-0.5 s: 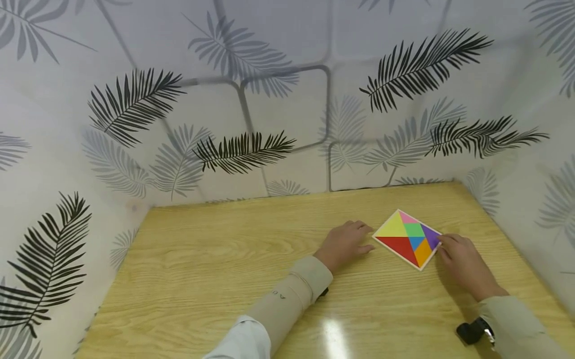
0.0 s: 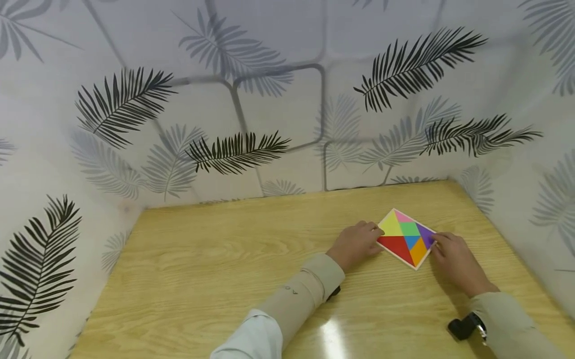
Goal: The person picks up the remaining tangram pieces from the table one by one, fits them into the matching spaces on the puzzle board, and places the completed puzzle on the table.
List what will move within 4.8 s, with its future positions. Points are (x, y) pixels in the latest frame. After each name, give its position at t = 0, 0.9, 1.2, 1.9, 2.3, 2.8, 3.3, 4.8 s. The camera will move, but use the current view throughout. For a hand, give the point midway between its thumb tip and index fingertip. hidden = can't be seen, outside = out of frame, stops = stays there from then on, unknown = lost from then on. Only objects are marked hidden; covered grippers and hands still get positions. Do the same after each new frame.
wooden tangram puzzle board: (404, 236) (406, 237) (404, 237) (394, 239) (387, 240) (371, 242) (358, 245) (332, 255)
large red triangle piece: (397, 245) (399, 246) (399, 247) (391, 250) (385, 252) (371, 255) (358, 258) (334, 269)
orange parallelogram piece: (418, 252) (418, 252) (418, 251) (410, 252) (404, 252) (389, 254) (377, 254) hidden
purple triangle piece: (426, 235) (427, 236) (425, 234) (413, 233) (405, 233) (390, 234) (374, 234) (339, 236)
green square piece: (410, 229) (410, 229) (409, 230) (398, 230) (390, 231) (373, 232) (358, 235) (330, 243)
small blue triangle piece: (411, 241) (411, 241) (411, 241) (401, 242) (394, 243) (379, 245) (366, 247) (340, 253)
left hand: (376, 238) (383, 242) (382, 242) (373, 246) (366, 248) (354, 252) (342, 257) (314, 243)
right hand: (422, 236) (421, 234) (421, 234) (408, 232) (400, 230) (385, 230) (369, 231) (339, 236)

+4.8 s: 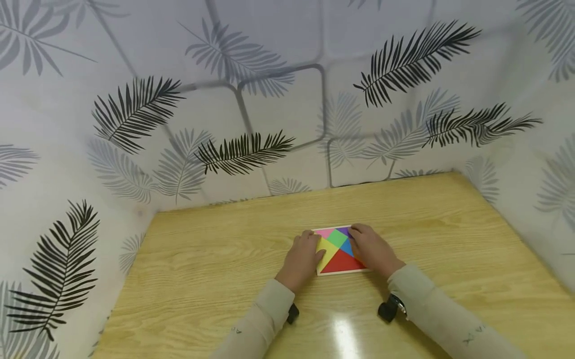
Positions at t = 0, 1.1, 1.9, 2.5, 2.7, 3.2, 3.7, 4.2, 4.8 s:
wooden tangram puzzle board: (339, 249) (339, 249) (345, 249) (376, 237) (388, 232) (402, 230) (389, 220) (369, 225) (330, 246)
large red triangle piece: (341, 262) (340, 266) (348, 267) (375, 255) (386, 251) (374, 265) stops
orange parallelogram piece: hidden hidden hidden hidden hidden (414, 258) (422, 263) (431, 269) (431, 269)
purple triangle piece: (345, 230) (351, 230) (355, 228) (391, 213) (407, 215) (402, 243) (410, 261) stops
green square piece: (337, 238) (338, 239) (344, 236) (378, 226) (392, 226) (404, 255) (408, 280) stops
small blue triangle piece: (347, 247) (344, 248) (352, 247) (383, 237) (395, 234) (394, 255) (391, 260) stops
left hand: (321, 239) (320, 225) (326, 222) (362, 216) (378, 220) (388, 231) (375, 219) (346, 207) (309, 221)
right hand: (345, 231) (342, 242) (347, 240) (373, 231) (385, 232) (404, 238) (403, 241) (391, 235) (359, 243)

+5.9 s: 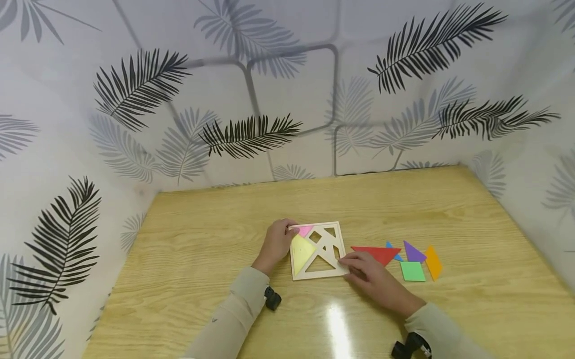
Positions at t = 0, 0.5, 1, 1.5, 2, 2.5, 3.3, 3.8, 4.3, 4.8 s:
large red triangle piece: (380, 253) (380, 253) (380, 253) (380, 253) (375, 253) (371, 254) (366, 252) (366, 244) (371, 238) (371, 250)
left hand: (300, 223) (303, 223) (303, 224) (312, 237) (308, 238) stops
right hand: (339, 262) (339, 262) (340, 259) (351, 251) (371, 254) (368, 253) (365, 252) (370, 246) (375, 236) (375, 240)

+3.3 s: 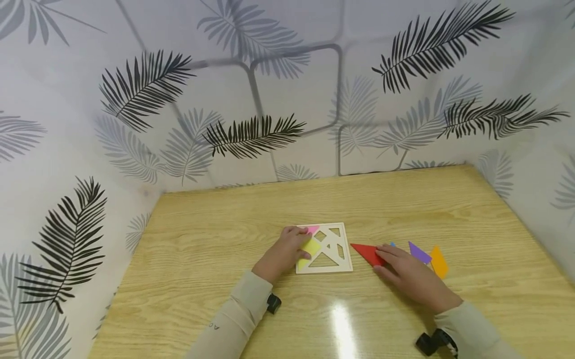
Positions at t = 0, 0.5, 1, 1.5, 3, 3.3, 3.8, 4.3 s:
large red triangle piece: (370, 253) (371, 245) (377, 239) (376, 251) (347, 264) (342, 262) (334, 261) (326, 262)
right hand: (369, 253) (374, 247) (379, 237) (379, 241) (349, 247) (345, 245) (338, 244) (330, 245)

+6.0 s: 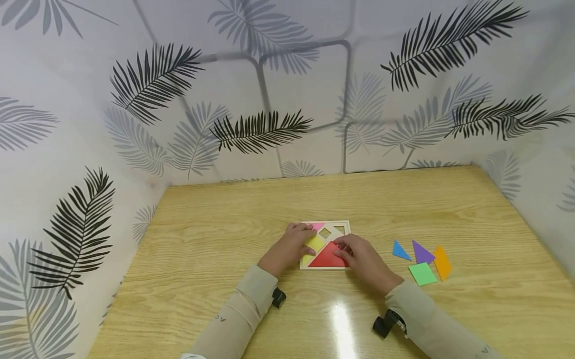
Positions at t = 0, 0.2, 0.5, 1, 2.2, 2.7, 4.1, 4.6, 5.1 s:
right hand: (332, 243) (329, 243) (328, 243) (328, 244) (327, 244) (327, 245) (343, 254) (380, 250) (408, 248)

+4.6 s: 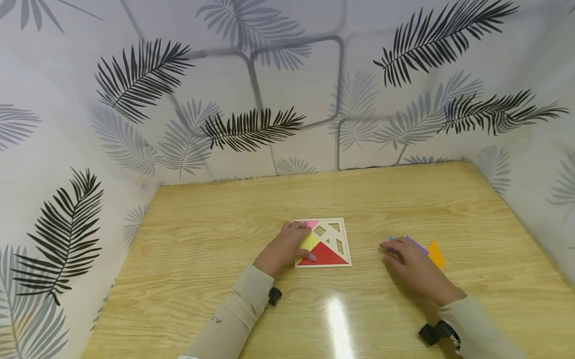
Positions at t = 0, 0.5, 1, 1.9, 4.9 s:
orange parallelogram piece: (436, 254) (436, 254) (437, 254) (438, 252) (530, 337)
right hand: (375, 247) (402, 244) (417, 245) (426, 245) (508, 311)

